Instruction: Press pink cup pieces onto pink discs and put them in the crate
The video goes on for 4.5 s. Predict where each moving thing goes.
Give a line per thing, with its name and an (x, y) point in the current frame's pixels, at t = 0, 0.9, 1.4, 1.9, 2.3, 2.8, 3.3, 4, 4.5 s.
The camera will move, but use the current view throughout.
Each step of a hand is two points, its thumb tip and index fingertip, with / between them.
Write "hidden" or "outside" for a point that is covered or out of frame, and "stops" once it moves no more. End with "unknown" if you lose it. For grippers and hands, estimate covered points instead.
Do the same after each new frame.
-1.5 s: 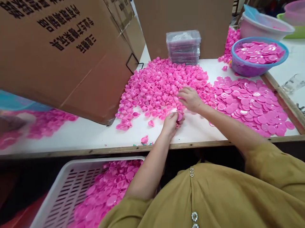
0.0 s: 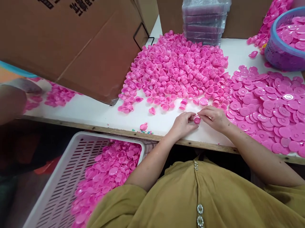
pink cup piece: (196, 120) (197, 113) (195, 113) (197, 121) (196, 125) (202, 135) (202, 129) (194, 124) (193, 128)
pink disc: (197, 118) (199, 117) (198, 116) (198, 123) (198, 126) (206, 135) (204, 130) (196, 125) (195, 129)
pink disc with cup piece: (203, 101) (203, 101) (203, 101) (203, 101) (203, 101) (203, 101) (203, 101) (202, 103) (200, 108)
left hand: (198, 126)/(198, 117) (201, 114)/(194, 114) unknown
right hand: (200, 115)/(197, 117) (194, 115)/(196, 114) (191, 116)/(195, 114) unknown

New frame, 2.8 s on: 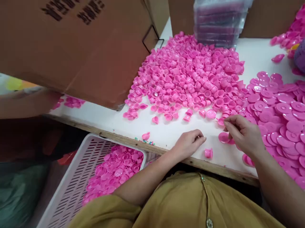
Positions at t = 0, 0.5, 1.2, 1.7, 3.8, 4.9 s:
pink cup piece: (207, 153) (207, 146) (199, 138) (198, 143) hidden hidden
pink disc: (211, 153) (210, 148) (201, 139) (200, 144) hidden hidden
pink disc with cup piece: (211, 114) (211, 114) (209, 114) (208, 121) (183, 152) hidden
left hand: (205, 138)/(204, 141) (207, 148)/(214, 143) (202, 141)/(204, 138) (200, 146)/(201, 140) unknown
right hand: (225, 122)/(224, 122) (227, 121)/(225, 121) (209, 118)/(208, 113) (206, 124)/(203, 119) (180, 156)/(179, 150) (222, 122)/(222, 120)

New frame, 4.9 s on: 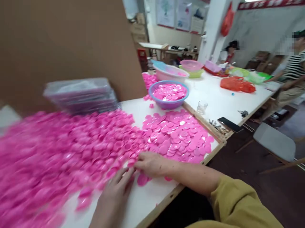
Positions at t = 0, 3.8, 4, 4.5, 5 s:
pink cup piece: hidden hidden (141, 189) (138, 197) (140, 195)
pink disc: (142, 179) (136, 192) (145, 186) (142, 193) (143, 192)
right hand: (139, 170)/(139, 168) (137, 194)/(140, 186) (138, 193)/(144, 186) (133, 201)/(141, 188) (135, 199)/(142, 188)

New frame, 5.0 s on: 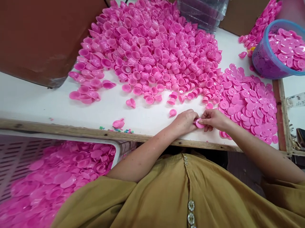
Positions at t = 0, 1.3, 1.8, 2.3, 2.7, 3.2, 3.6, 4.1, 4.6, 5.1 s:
pink cup piece: (197, 124) (195, 122) (195, 121) (196, 121) (193, 125) (194, 123) (90, 165) hidden hidden hidden
pink disc: (200, 124) (197, 122) (196, 118) (198, 121) (195, 125) (196, 122) (92, 162) hidden hidden hidden
pink cup piece: (173, 113) (173, 113) (173, 113) (173, 113) (173, 113) (173, 113) (173, 113) (174, 113) (188, 120) (186, 122)
pink disc: hidden hidden hidden hidden hidden hidden (210, 121) (210, 121) (203, 117) (189, 121)
right hand: (195, 123)/(202, 121) (192, 120)/(198, 122) (190, 117)/(196, 119) (191, 121)/(197, 121) (192, 122)/(199, 121) (190, 123)/(197, 122) (220, 113)/(218, 114) (221, 114)/(219, 108) (208, 116)/(212, 116) (184, 121)/(192, 119)

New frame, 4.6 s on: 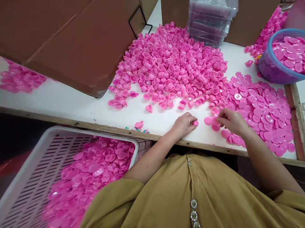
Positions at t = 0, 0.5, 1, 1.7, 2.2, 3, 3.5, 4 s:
pink disc: (209, 120) (196, 124) (194, 128) (194, 127) (194, 125) (193, 122) (195, 124) (199, 122)
left hand: (195, 124)/(197, 122) (196, 128)/(196, 124) (193, 132)/(195, 129) (194, 128)/(195, 127) (194, 126)/(194, 126) (195, 126)/(192, 127) (198, 126)/(195, 125) (193, 126)/(195, 125)
right hand: (213, 119)/(217, 120) (191, 123)/(198, 121) (189, 125)/(196, 124) (190, 125)/(197, 125) (190, 123)/(197, 123) (189, 121)/(195, 121) (192, 122)/(196, 121) (196, 121)/(201, 120)

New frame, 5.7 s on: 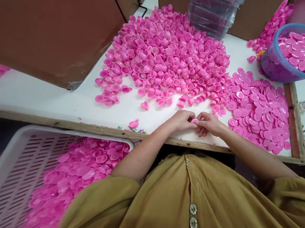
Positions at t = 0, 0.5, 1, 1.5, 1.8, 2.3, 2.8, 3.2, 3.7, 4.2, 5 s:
pink cup piece: (193, 122) (193, 124) (193, 123) (193, 123) (197, 128) (196, 128) (193, 126) (194, 128) hidden hidden hidden
pink disc: (195, 121) (195, 124) (195, 123) (195, 122) (198, 128) (198, 129) (195, 125) (195, 127) hidden hidden hidden
pink cup piece: (133, 124) (133, 124) (133, 124) (133, 124) (133, 124) (133, 124) (133, 124) (133, 124) (133, 124) (159, 117) (189, 122)
pink disc: hidden hidden hidden hidden hidden hidden hidden hidden (212, 119) (212, 119) (191, 122)
left hand: (196, 126)/(192, 125) (197, 129)/(194, 127) (197, 129)/(194, 125) (197, 127)/(194, 125) (199, 130)/(195, 125) (199, 130)/(196, 128) (198, 131)/(196, 126) (197, 132)/(196, 128) (89, 171)/(84, 166) (162, 120)/(162, 116) (193, 128)/(193, 123)
right hand: (191, 121)/(197, 122) (191, 122)/(197, 122) (190, 123)/(198, 122) (193, 123)/(198, 122) (194, 124)/(200, 122) (196, 127)/(200, 127) (195, 127)/(200, 125) (199, 125)/(204, 124) (211, 121)/(213, 116) (211, 119)/(215, 119) (187, 121)/(195, 120)

